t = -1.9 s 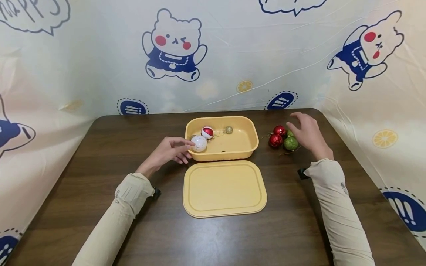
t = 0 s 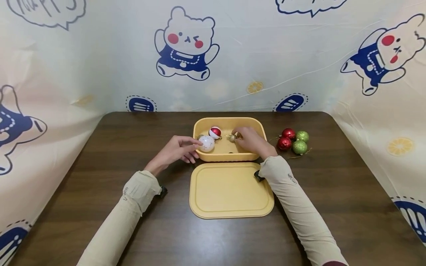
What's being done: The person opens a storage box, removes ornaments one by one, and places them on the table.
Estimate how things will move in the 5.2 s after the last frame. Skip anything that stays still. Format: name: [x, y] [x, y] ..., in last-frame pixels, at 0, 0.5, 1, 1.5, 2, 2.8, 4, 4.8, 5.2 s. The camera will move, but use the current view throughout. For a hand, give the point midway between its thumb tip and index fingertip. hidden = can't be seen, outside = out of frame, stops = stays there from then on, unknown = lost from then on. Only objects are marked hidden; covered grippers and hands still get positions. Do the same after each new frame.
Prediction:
small gold glitter ornament: [232, 137] [232, 139] [231, 142] [235, 138] [235, 137] [246, 141] [294, 131] [294, 140] [291, 143]
right hand: [228, 137] [226, 138] [223, 142] [227, 138] [226, 137] [237, 141] [286, 129] [289, 136] [290, 136]

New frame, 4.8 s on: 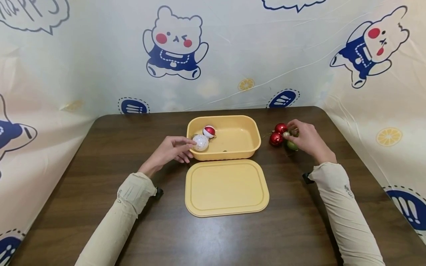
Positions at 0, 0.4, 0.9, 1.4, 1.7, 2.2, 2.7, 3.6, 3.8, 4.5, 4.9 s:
small dark red ornament: [225, 151] [225, 151] [225, 151] [225, 151] [225, 151] [225, 151] [222, 150] [218, 149] [221, 146] [241, 129] [268, 123]
large shiny red ornament: [281, 129] [277, 124] [271, 123] [265, 127] [266, 129] [267, 123] stops
right hand: [281, 132] [282, 132] [279, 129] [268, 129] [253, 132] [227, 138] [211, 150] [211, 149] [214, 145] [235, 129] [263, 123]

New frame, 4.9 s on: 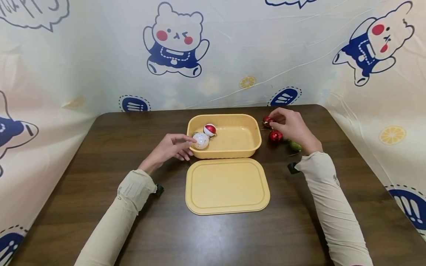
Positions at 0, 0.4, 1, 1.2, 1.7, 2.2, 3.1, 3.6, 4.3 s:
small dark red ornament: [269, 121] [270, 125] [270, 130] [270, 130] hidden hidden [271, 131] stops
right hand: [264, 121] [265, 124] [265, 128] [266, 129] [267, 126] [244, 123] [193, 143] [195, 144] [199, 138]

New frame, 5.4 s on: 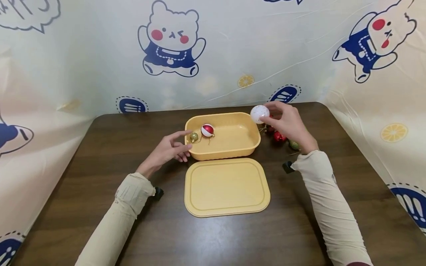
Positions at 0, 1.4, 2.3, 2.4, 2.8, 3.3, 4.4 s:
white glitter ornament: [260, 114] [279, 125] [288, 123] stops
right hand: [257, 113] [275, 122] [275, 115] [274, 114] [264, 113] [239, 117] [197, 131]

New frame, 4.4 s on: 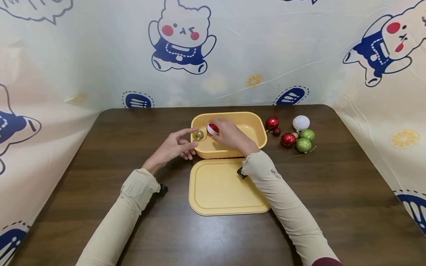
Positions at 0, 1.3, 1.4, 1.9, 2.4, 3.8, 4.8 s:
red and white striped ornament: [213, 129] [215, 132] [216, 131] [218, 126] [228, 126] [285, 116] [289, 126]
right hand: [204, 129] [204, 131] [204, 130] [207, 126] [217, 127] [274, 116] [280, 124]

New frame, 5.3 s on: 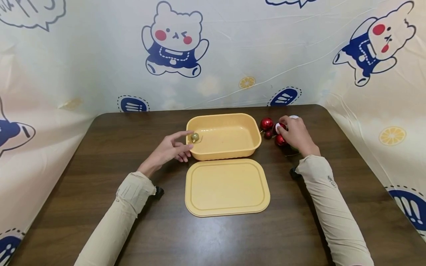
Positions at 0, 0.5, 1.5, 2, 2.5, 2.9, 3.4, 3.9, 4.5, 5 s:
small shiny gold ornament: [194, 137] [194, 137] [194, 137] [194, 137] [196, 140] [197, 141] [208, 135] [229, 127] [257, 122] [288, 120]
right hand: [274, 125] [272, 122] [218, 125] [193, 133] [188, 141] [190, 142] [201, 137] [221, 128] [251, 123] [283, 121]

